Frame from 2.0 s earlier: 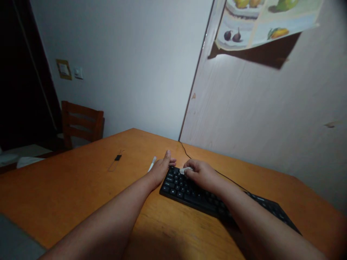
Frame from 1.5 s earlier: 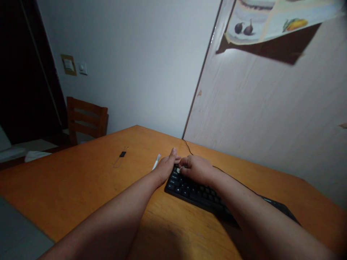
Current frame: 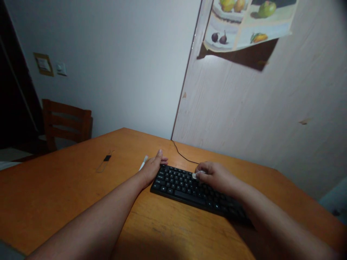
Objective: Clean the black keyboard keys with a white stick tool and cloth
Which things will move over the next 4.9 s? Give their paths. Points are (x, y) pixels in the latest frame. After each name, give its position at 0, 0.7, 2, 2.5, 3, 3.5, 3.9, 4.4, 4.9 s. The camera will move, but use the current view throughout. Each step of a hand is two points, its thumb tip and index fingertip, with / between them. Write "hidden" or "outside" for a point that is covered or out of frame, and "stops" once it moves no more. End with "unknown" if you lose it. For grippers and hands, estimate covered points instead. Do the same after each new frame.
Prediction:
small white cloth: (196, 175) (173, 176) (236, 188) (176, 175) (175, 180) (217, 194) (184, 183) (174, 185) (221, 200)
left hand: (161, 151)/(168, 161) (164, 153)/(170, 162) (171, 164)/(172, 165) (165, 154)/(170, 163) stops
right hand: (198, 175)/(197, 177) (177, 177)/(175, 176) (238, 190)/(238, 191) (179, 177)/(177, 177) (178, 182)/(176, 180) (222, 196)/(221, 195) (187, 185)/(185, 185) (178, 187)/(175, 186) (228, 203)/(227, 204)

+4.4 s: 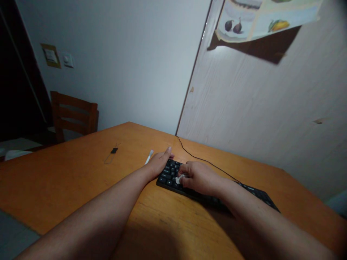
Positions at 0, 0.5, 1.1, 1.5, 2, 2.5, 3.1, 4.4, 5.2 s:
small white cloth: (179, 179) (226, 196) (169, 180) (171, 183) (223, 202) (244, 194) (239, 204) (244, 202) (234, 211)
left hand: (170, 148)/(175, 158) (170, 149)/(174, 158) (166, 146)/(174, 156) (167, 147)/(174, 157) (174, 152)/(175, 162) (181, 162)/(178, 162) (184, 171)/(181, 162) (189, 180)/(184, 163) (188, 195)/(187, 163)
right hand: (183, 181)/(180, 180) (234, 199)/(232, 200) (172, 181)/(170, 180) (174, 184)/(173, 184) (227, 204)/(225, 206) (246, 196)/(242, 195) (243, 206)/(240, 208) (252, 205)/(247, 205) (242, 211)/(243, 215)

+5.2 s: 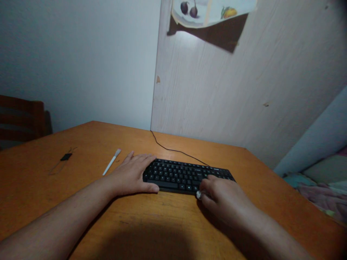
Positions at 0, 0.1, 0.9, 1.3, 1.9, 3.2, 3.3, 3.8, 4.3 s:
small white cloth: (199, 194) (209, 189) (222, 187) (224, 189) (205, 182) (210, 169) (208, 170) (205, 173) (211, 163)
left hand: (156, 190)/(157, 158) (157, 190)/(157, 158) (159, 188)/(157, 157) (185, 197)/(179, 156) (204, 202)/(194, 163) (206, 164)/(205, 165) (207, 169)/(205, 167) (200, 170)/(195, 163) (212, 203)/(201, 169)
right hand: (205, 193)/(206, 196) (213, 189)/(214, 192) (224, 187)/(226, 191) (228, 189)/(228, 192) (211, 184)/(208, 182) (206, 167)/(206, 169) (205, 168)/(206, 171) (201, 178)/(196, 168) (211, 163)/(210, 164)

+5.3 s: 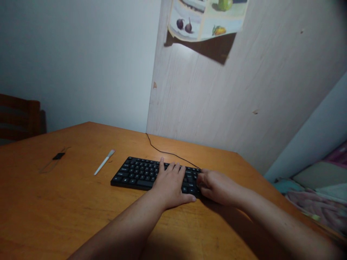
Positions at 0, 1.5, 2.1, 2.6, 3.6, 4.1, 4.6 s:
small white cloth: hidden hidden (210, 168) (210, 168) (211, 167) (222, 173) (218, 172)
left hand: (197, 200)/(187, 170) (197, 198)/(185, 172) (198, 198)/(185, 172) (198, 197)/(185, 173) (196, 194)/(183, 168) (194, 193)/(180, 166) (194, 193)/(181, 167)
right hand: (204, 188)/(202, 189) (211, 192)/(208, 192) (210, 170)/(209, 170) (209, 178)/(207, 178) (210, 168)/(210, 170) (223, 172)/(224, 175) (219, 172)/(218, 173)

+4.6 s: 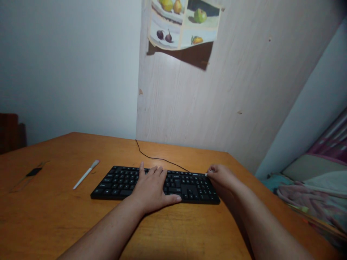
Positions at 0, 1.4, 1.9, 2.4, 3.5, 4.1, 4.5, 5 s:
small white cloth: (208, 174) (197, 180) (215, 180) (204, 182) (211, 186) (204, 171) (207, 174) (212, 180)
right hand: (208, 174)/(208, 175) (199, 183)/(200, 181) (214, 182)/(217, 182) (206, 189)/(204, 186) (216, 193)/(212, 190) (206, 172)/(205, 173) (209, 175)/(207, 177) (214, 180)/(212, 182)

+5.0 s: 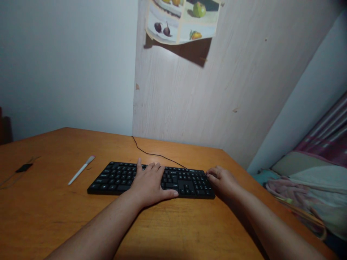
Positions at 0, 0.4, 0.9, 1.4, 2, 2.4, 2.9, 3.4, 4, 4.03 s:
small white cloth: (207, 175) (205, 173) (212, 184) (215, 198) (194, 195) (214, 195) (198, 194) (207, 189) hidden hidden
right hand: (209, 175)/(207, 177) (207, 173)/(204, 175) (215, 185)/(212, 189) (219, 200)/(216, 203) (198, 196)/(198, 199) (217, 194)/(217, 198) (201, 194)/(202, 197) (209, 189)/(208, 192) (193, 179)/(193, 180) (193, 180)/(192, 180)

